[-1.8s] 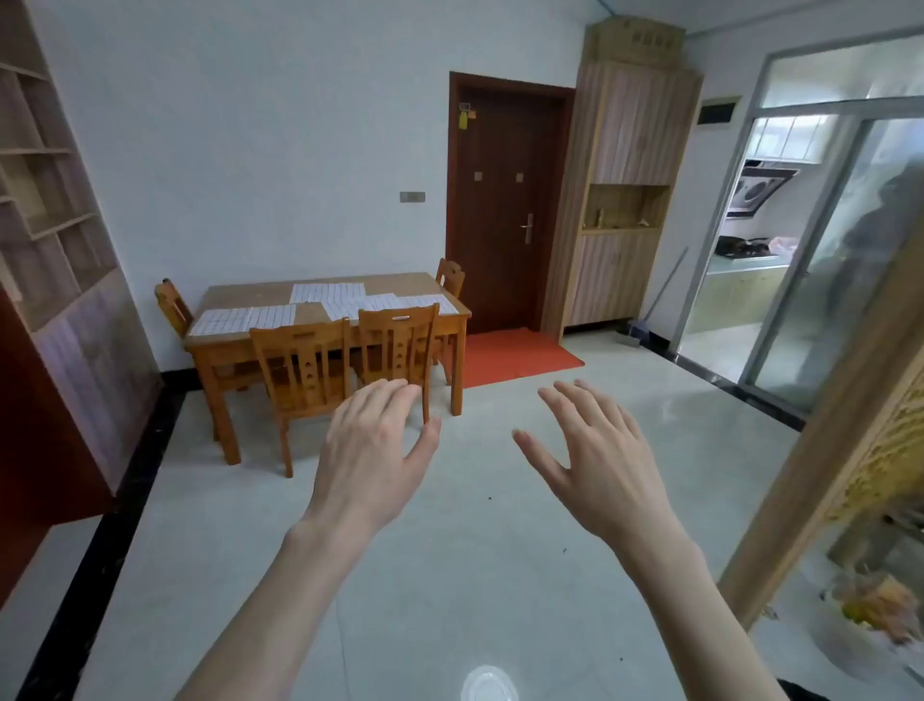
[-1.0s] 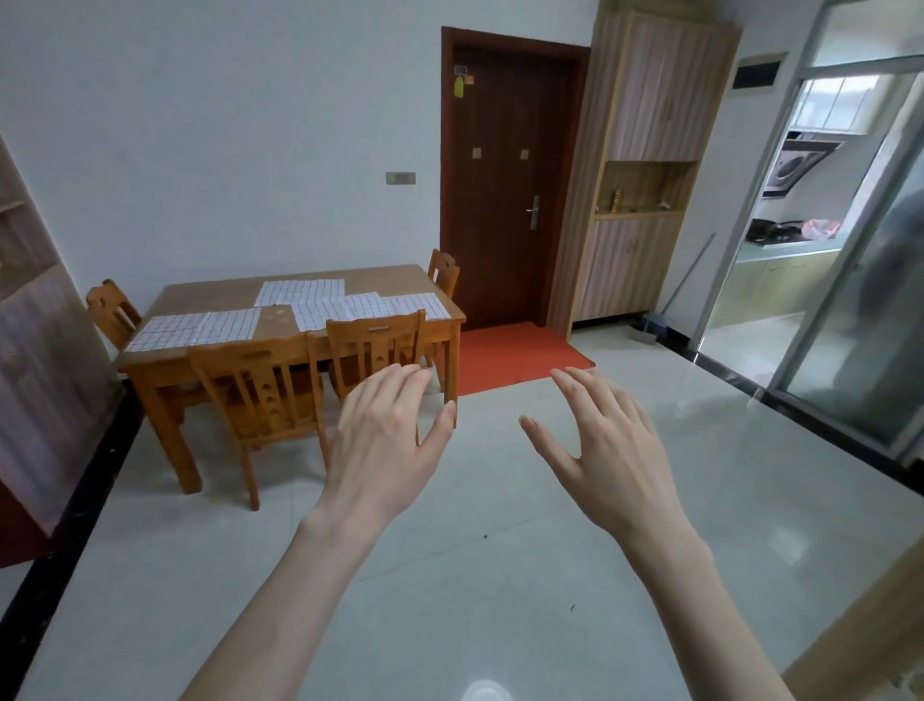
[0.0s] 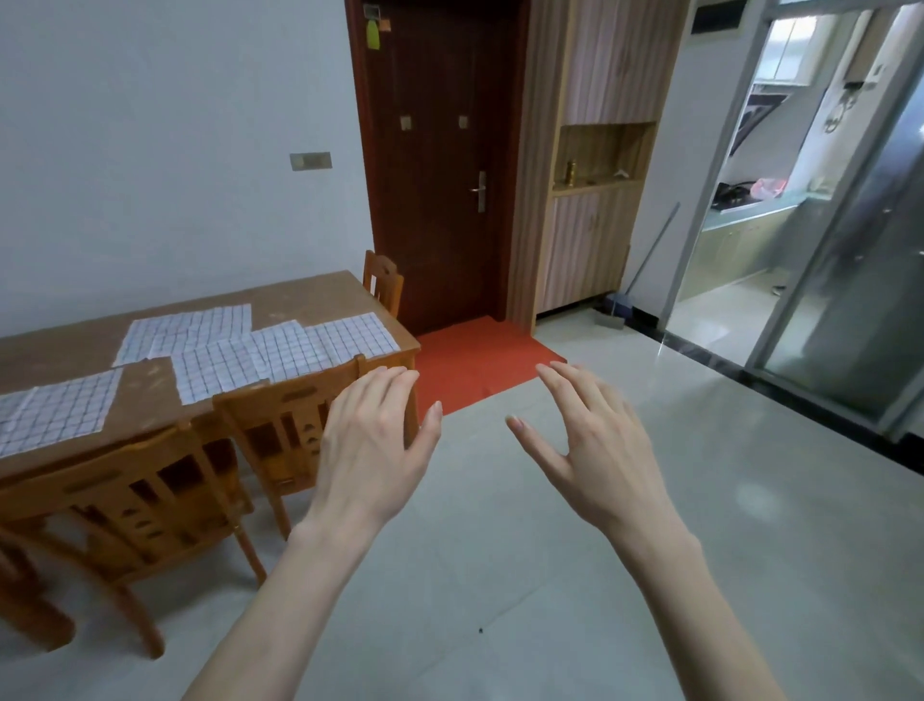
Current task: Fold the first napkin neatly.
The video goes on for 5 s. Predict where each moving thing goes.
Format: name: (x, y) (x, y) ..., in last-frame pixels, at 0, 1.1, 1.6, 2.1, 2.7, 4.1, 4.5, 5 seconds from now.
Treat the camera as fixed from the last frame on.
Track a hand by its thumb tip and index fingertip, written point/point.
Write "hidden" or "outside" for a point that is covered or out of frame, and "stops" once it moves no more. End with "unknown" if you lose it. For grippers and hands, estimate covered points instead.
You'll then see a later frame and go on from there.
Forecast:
left hand: (432, 406)/(412, 377) (441, 248)/(429, 243) (425, 225)/(416, 222) (420, 214)/(410, 214) (398, 212)/(386, 212) (340, 302)/(331, 308) (342, 339)/(330, 341) (339, 346)/(336, 347)
right hand: (517, 415)/(544, 367) (479, 244)/(489, 234) (454, 218)/(462, 212) (446, 210)/(449, 204) (416, 207)/(412, 202) (340, 287)/(323, 291) (334, 326)/(319, 329) (331, 328)/(331, 328)

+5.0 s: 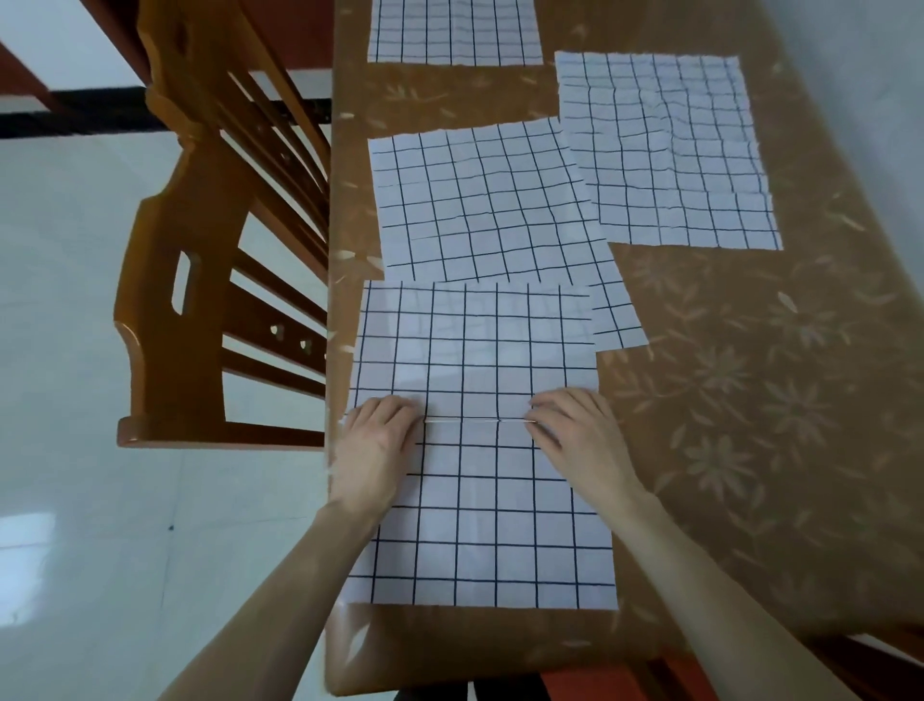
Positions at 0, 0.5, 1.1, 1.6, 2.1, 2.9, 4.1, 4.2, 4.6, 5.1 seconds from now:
white grid-patterned napkin: (476, 426) (488, 372) (513, 384) (505, 455) (505, 460) (505, 460) (503, 462) (497, 465) (458, 462) (433, 469)
left hand: (412, 420)/(417, 415) (369, 364)/(388, 352) (396, 465)/(406, 463) (401, 594)/(424, 551) (470, 523)/(467, 474) (504, 559)/(508, 517) (517, 597)/(518, 537) (516, 595)/(518, 530) (409, 524)/(412, 498) (375, 509)/(383, 514)
right hand: (533, 422)/(533, 421) (607, 358)/(588, 333) (651, 466)/(629, 443) (624, 553)/(608, 532) (568, 517)/(574, 463) (621, 508)/(661, 481) (622, 508)/(639, 499) (604, 504)/(607, 520) (472, 520)/(468, 486) (395, 549)/(390, 512)

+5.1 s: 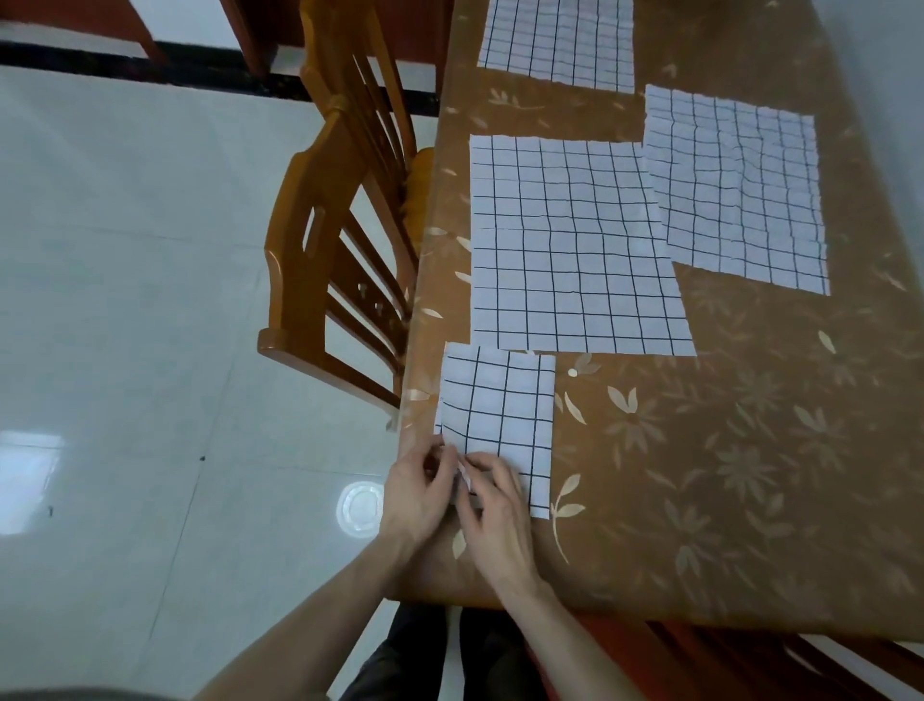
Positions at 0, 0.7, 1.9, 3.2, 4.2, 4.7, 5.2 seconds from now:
white grid-patterned napkin: (495, 428) (486, 430) (485, 416) (485, 416) (497, 430) (508, 431) (515, 434)
left hand: (451, 447)/(457, 452) (439, 465)/(425, 426) (524, 552)/(524, 491) (541, 541)/(533, 492) (442, 420)/(426, 404) (445, 424)/(431, 409) (463, 438)/(447, 416)
right hand: (463, 483)/(458, 454) (540, 481)/(532, 444) (546, 498)/(530, 456) (552, 416)/(548, 373) (546, 428)/(548, 433) (568, 431)/(558, 439) (559, 434)/(555, 436)

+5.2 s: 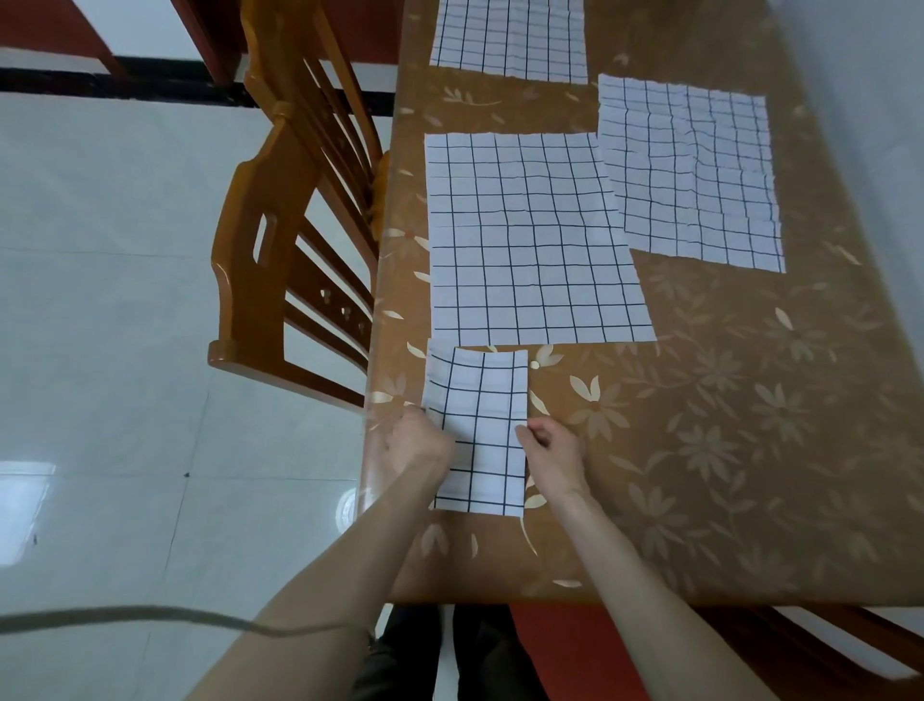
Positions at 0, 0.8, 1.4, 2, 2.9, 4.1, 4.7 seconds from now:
white grid-patterned napkin: (478, 429) (486, 422) (481, 412) (474, 449) (471, 451) (473, 449) (473, 480)
left hand: (426, 436)/(410, 416) (429, 427)/(433, 429) (419, 403)/(427, 394) (428, 508)/(428, 488) (451, 483)/(447, 438) (447, 482)/(432, 454) (441, 528)/(435, 490)
right hand: (520, 427)/(516, 429) (545, 412)/(551, 399) (538, 412)/(538, 404) (535, 487)/(530, 481) (495, 476)/(516, 428) (513, 470)/(537, 435) (512, 517)/(543, 475)

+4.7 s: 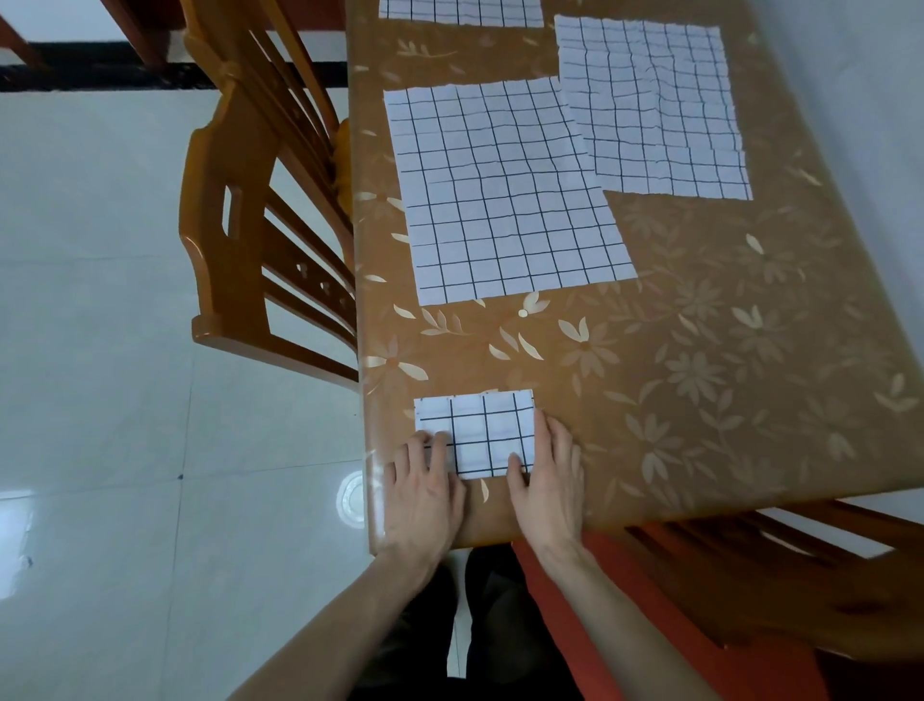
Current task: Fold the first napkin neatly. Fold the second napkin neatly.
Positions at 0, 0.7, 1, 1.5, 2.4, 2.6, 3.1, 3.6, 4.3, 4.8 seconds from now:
white grid-patterned napkin: (497, 188) (497, 188) (497, 188) (497, 188) (510, 194) (520, 186) (550, 134) (534, 253) stops
left hand: (451, 477)/(440, 443) (469, 419)/(452, 396) (479, 320)/(465, 292) (463, 202)/(453, 172) (441, 190)/(445, 190) (436, 180)/(446, 173) (440, 123)/(467, 120) (439, 314)/(459, 303) (533, 346)/(525, 298) (542, 348)/(535, 301)
right hand: (518, 459)/(543, 416) (515, 414)/(521, 384) (557, 324)/(560, 298) (569, 196)/(568, 181) (560, 182)/(559, 180) (588, 167)/(586, 166) (667, 153)/(659, 139) (621, 334)/(611, 315) (536, 343)/(543, 301) (608, 334)/(627, 296)

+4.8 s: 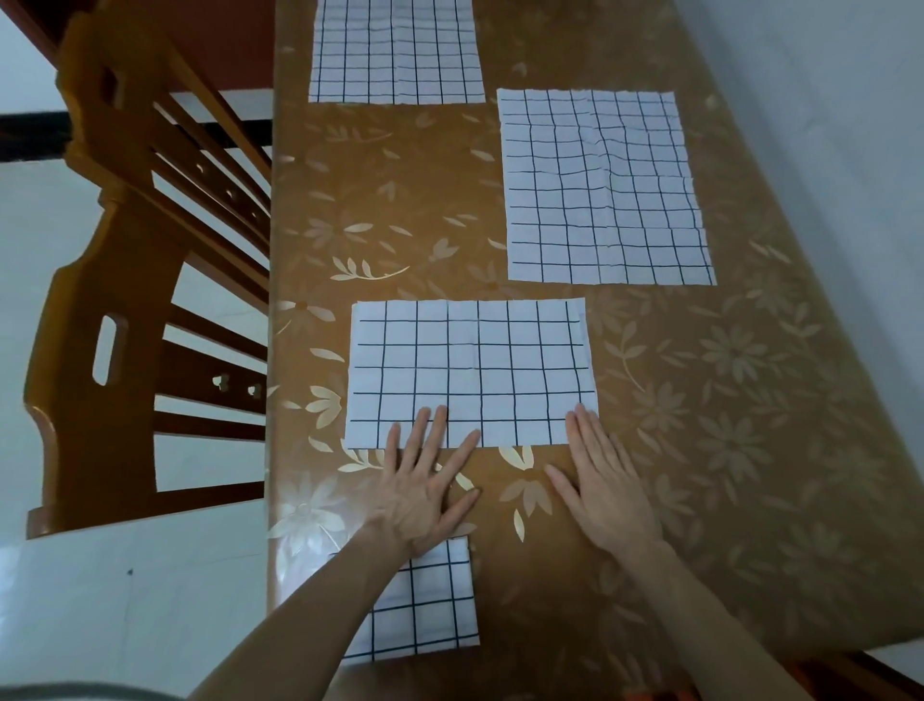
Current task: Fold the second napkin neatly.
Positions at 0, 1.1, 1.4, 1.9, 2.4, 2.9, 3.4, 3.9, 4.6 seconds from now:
white grid-patterned napkin: (471, 371) (471, 371) (457, 370) (413, 365) (405, 369) stops
left hand: (476, 485)/(469, 427) (482, 482)/(480, 430) (480, 477)/(475, 425) (353, 443)/(357, 415) (346, 443)/(349, 394) (428, 466)/(437, 422) (466, 474)/(466, 428) (470, 476)/(468, 423) (472, 461)/(471, 422)
right hand: (552, 463)/(575, 412) (573, 419)/(596, 403) (550, 384)/(546, 373) (392, 393)/(391, 367) (360, 407)/(362, 394) (485, 402)/(469, 375) (474, 420)/(459, 379) (476, 371)/(463, 333) (471, 328)/(469, 301)

